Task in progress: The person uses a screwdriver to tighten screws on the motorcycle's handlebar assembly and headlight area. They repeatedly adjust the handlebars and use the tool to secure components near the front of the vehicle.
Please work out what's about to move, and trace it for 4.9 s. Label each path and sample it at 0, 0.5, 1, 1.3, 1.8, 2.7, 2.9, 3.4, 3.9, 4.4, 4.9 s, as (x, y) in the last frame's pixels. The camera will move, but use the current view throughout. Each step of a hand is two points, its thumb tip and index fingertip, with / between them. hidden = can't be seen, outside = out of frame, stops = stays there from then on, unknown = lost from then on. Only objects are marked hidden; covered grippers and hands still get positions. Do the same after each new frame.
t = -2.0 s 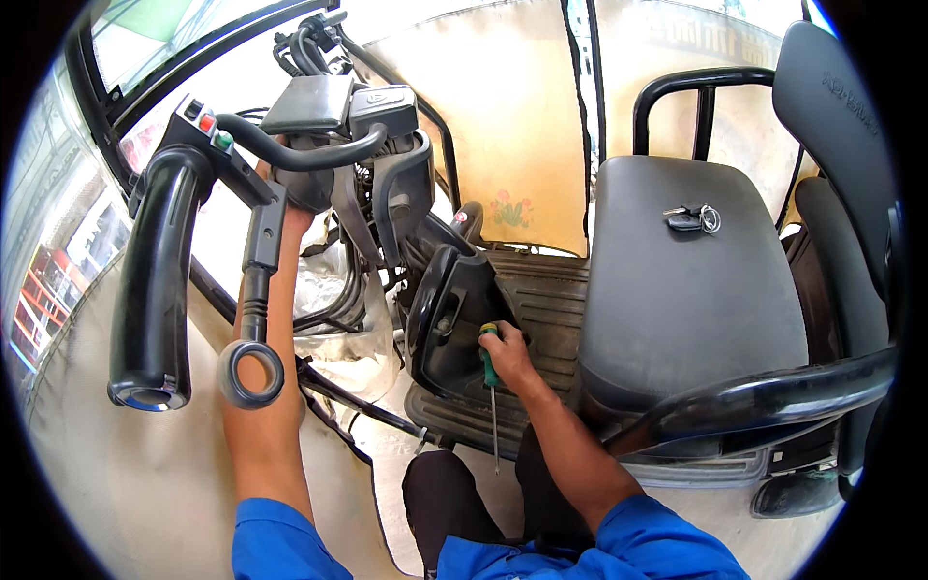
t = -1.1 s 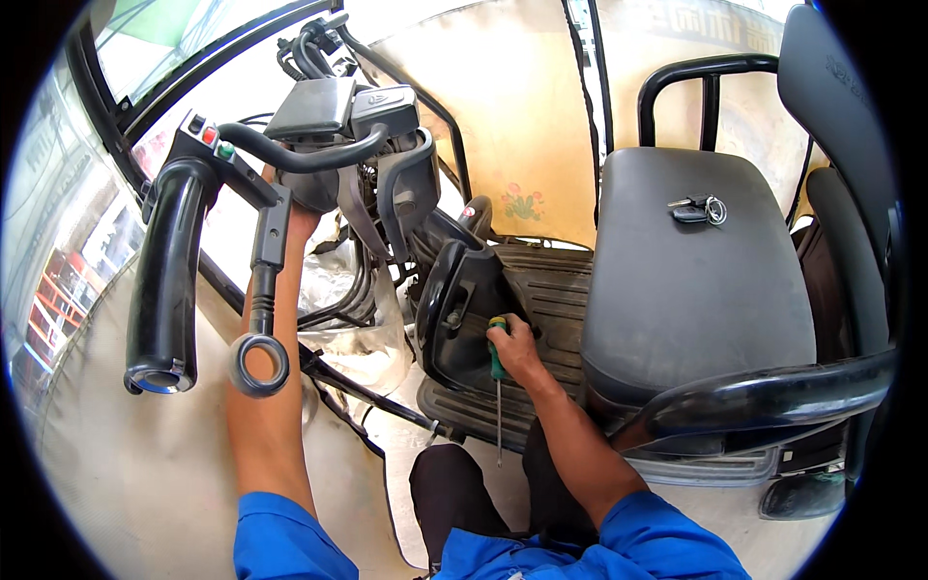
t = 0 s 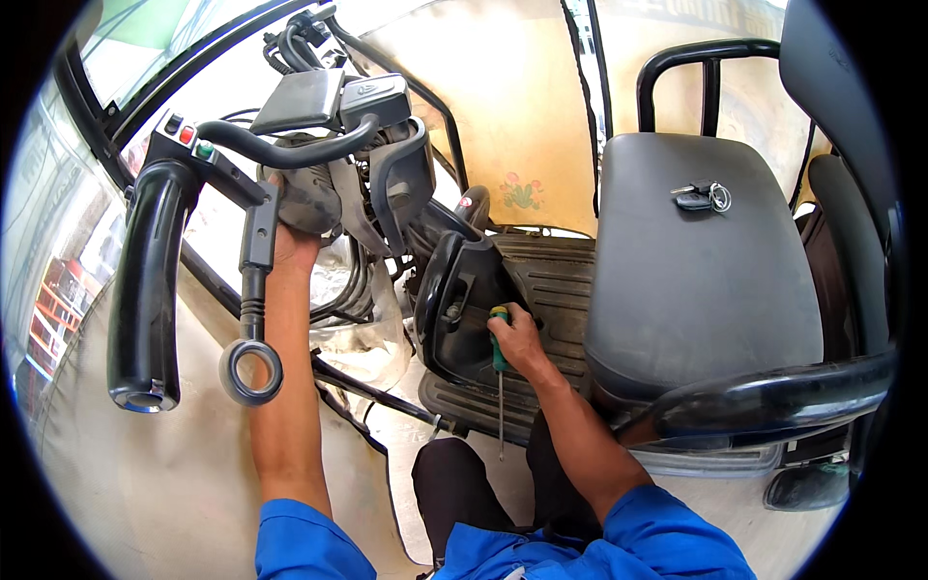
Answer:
green and yellow screwdriver: (500, 368) (494, 372) (487, 380) (480, 379) (477, 379) (498, 369) (502, 367) (500, 359) (461, 333) (458, 297) (421, 275)
headlight with dark plastic housing: (307, 196) (303, 174) (306, 171) (303, 172) (309, 177) (316, 169) (316, 164) (307, 167) stops
left hand: (270, 176)/(280, 159) (265, 149)/(289, 136) (272, 127)/(310, 125) (267, 132)/(303, 126) (310, 174)/(314, 175) (333, 159)/(334, 147) (317, 150)/(328, 140) (316, 155)/(319, 141) (304, 161)/(312, 145) stops
right hand: (492, 321)/(497, 315) (485, 324)/(490, 320) (478, 330)/(483, 321) (475, 329)/(479, 319) (474, 328)/(476, 321) (494, 319)/(495, 316) (501, 316)/(502, 313) (503, 311)/(507, 306) (500, 301)/(492, 306) (496, 320)/(489, 309) (438, 299)/(434, 284)

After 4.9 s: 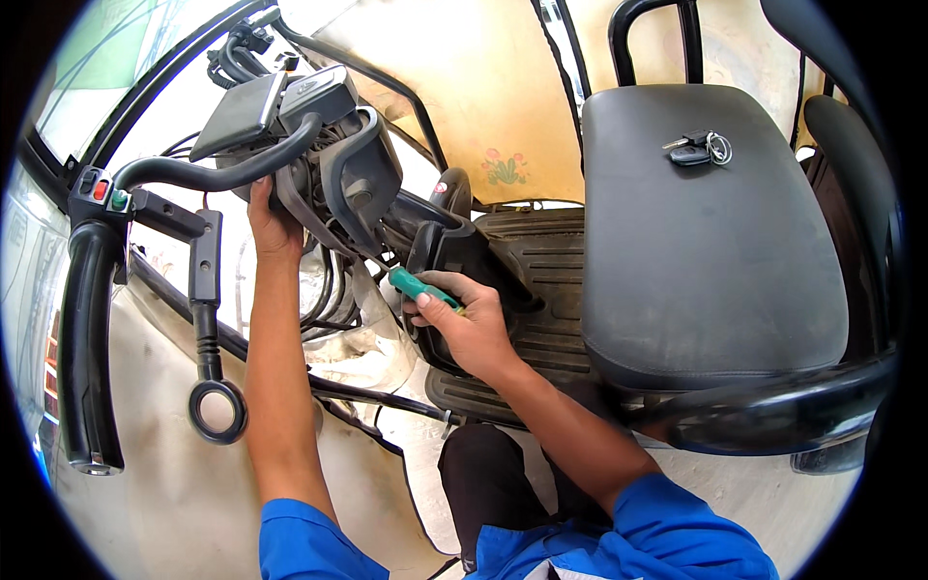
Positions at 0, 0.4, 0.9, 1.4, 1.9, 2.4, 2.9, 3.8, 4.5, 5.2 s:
green and yellow screwdriver: (399, 275) (381, 286) (370, 299) (364, 302) (387, 302) (359, 279) (355, 282) (412, 314) (390, 293) (371, 300)
right hand: (420, 299)/(415, 282) (386, 313)/(388, 318) (367, 323)/(370, 335) (360, 329)/(358, 329) (392, 324)/(396, 337) (353, 296)/(358, 307) (346, 299)/(349, 314) (414, 335)/(416, 349) (392, 315)/(402, 327) (365, 317)/(372, 335)

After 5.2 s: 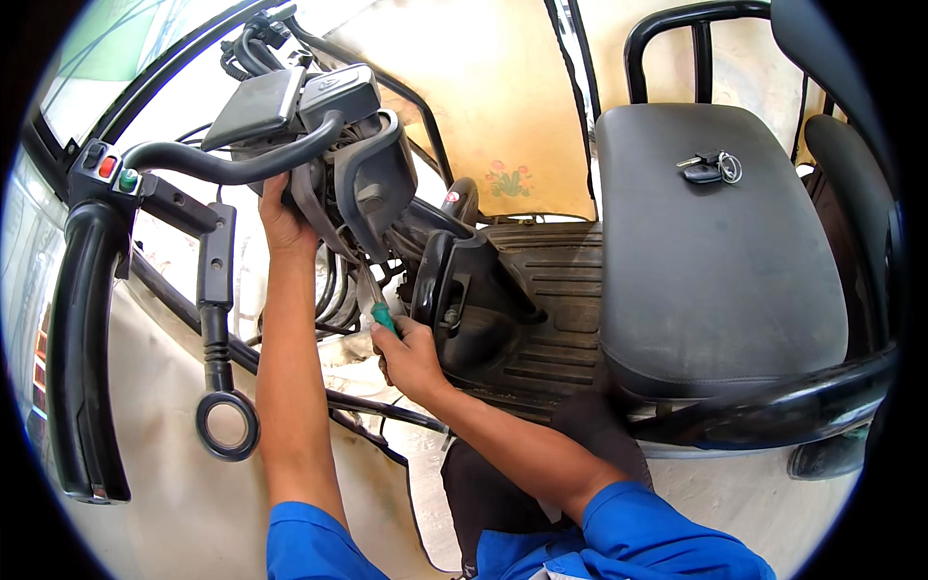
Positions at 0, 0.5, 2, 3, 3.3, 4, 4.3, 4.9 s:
green and yellow screwdriver: (378, 309) (407, 324) hidden hidden hidden (466, 235) (473, 230) (458, 235)
headlight with dark plastic housing: (276, 183) (275, 180) (272, 187) hidden hidden (285, 157) (295, 159) (307, 151)
left hand: (276, 169)/(285, 149) (279, 163)/(288, 147) (303, 165)/(299, 149) (284, 144)/(286, 136) (282, 142)/(285, 136) (290, 145)/(293, 144) (312, 162)/(300, 160) (325, 164)/(322, 158)
right hand: (372, 326)/(378, 345) (406, 347)/(417, 354) (432, 265)/(466, 243) (424, 270)/(466, 251) (425, 270)/(468, 250) (428, 266)/(468, 245) (438, 262)/(470, 243) (426, 264)/(443, 260)

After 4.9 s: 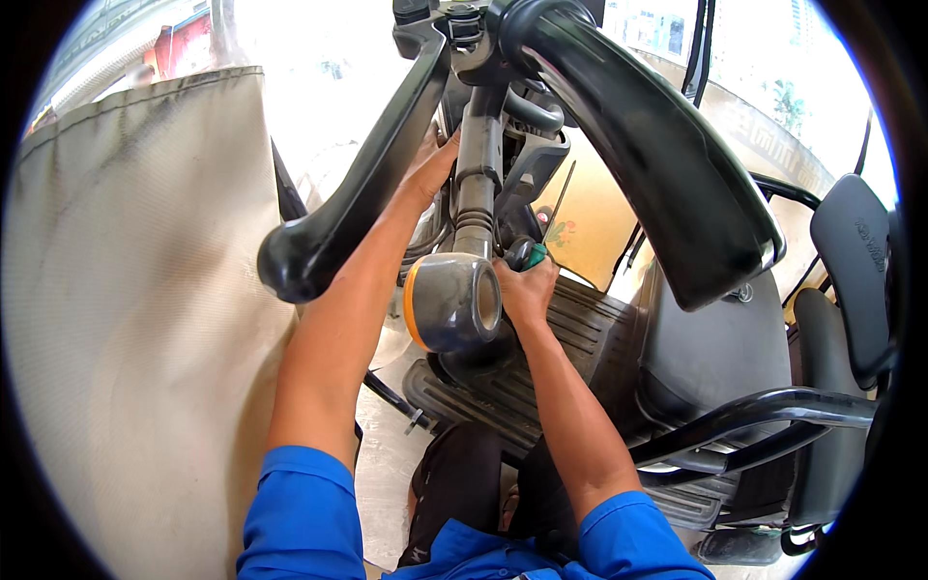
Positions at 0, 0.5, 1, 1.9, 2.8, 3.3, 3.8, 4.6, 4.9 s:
left hand: (473, 131)/(450, 122) (470, 127)/(458, 124) (471, 125)/(459, 125) (465, 131)/(460, 136) (496, 166)/(472, 125) (500, 168)/(474, 131) (500, 176)/(453, 152) (427, 220)/(412, 241) (438, 222)/(421, 248)

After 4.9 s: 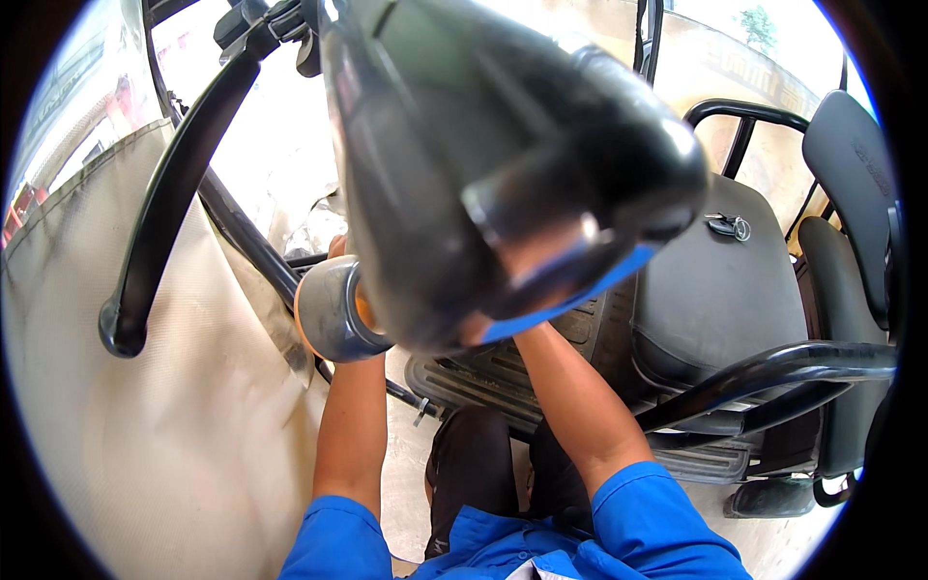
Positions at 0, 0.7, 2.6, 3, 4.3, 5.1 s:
green and yellow screwdriver: hidden hidden (530, 132) (528, 131) (561, 125) (564, 123)
left hand: (395, 210)/(386, 239) (382, 218)/(374, 242) (409, 232)/(395, 247) (409, 226)/(395, 244) (448, 180)/(414, 179) (454, 173)/(438, 195)
right hand: (467, 238)/(504, 232) (464, 238)/(501, 230) (509, 94)/(519, 102) (503, 91)/(513, 101) (546, 85)/(547, 91) (575, 94)/(573, 98)

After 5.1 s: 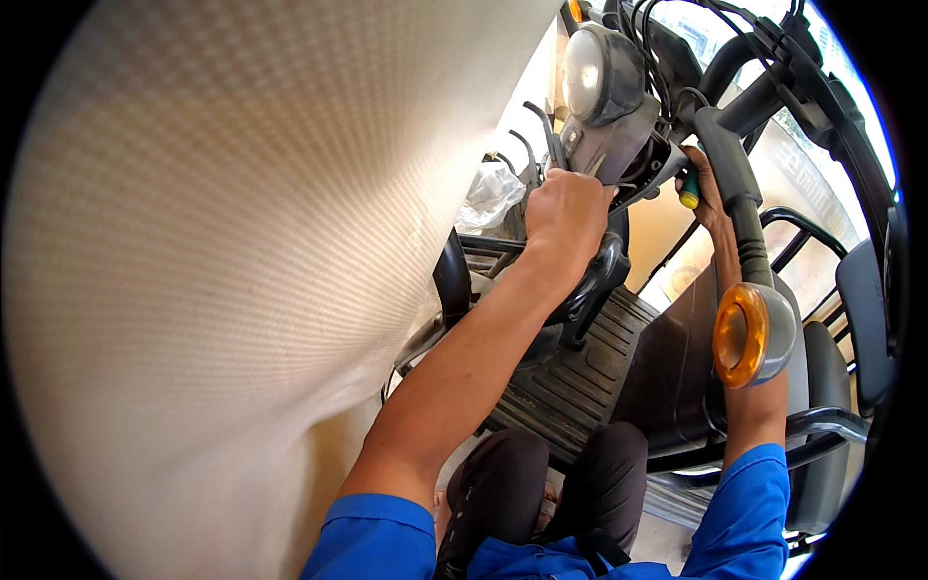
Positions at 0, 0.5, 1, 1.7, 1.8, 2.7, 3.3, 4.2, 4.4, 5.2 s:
green and yellow screwdriver: (690, 184) (694, 186) (691, 185) (690, 183) (690, 180) (693, 186) (690, 225) (540, 170) (548, 157) (543, 150)
left hand: (610, 192)/(577, 205) (606, 185)/(582, 201) (610, 159)/(567, 161) (607, 160)/(564, 155) (606, 161)/(562, 154) (613, 169)/(565, 156) (608, 173)/(560, 153) stops
right hand: (712, 166)/(703, 167) (716, 167)/(706, 168) (714, 161)/(705, 161) (706, 142)/(696, 142) (706, 137)/(695, 137) (702, 142)/(692, 141) (707, 202)/(686, 206) (566, 147)/(531, 156) (573, 139)/(543, 147) (566, 132)/(542, 141)

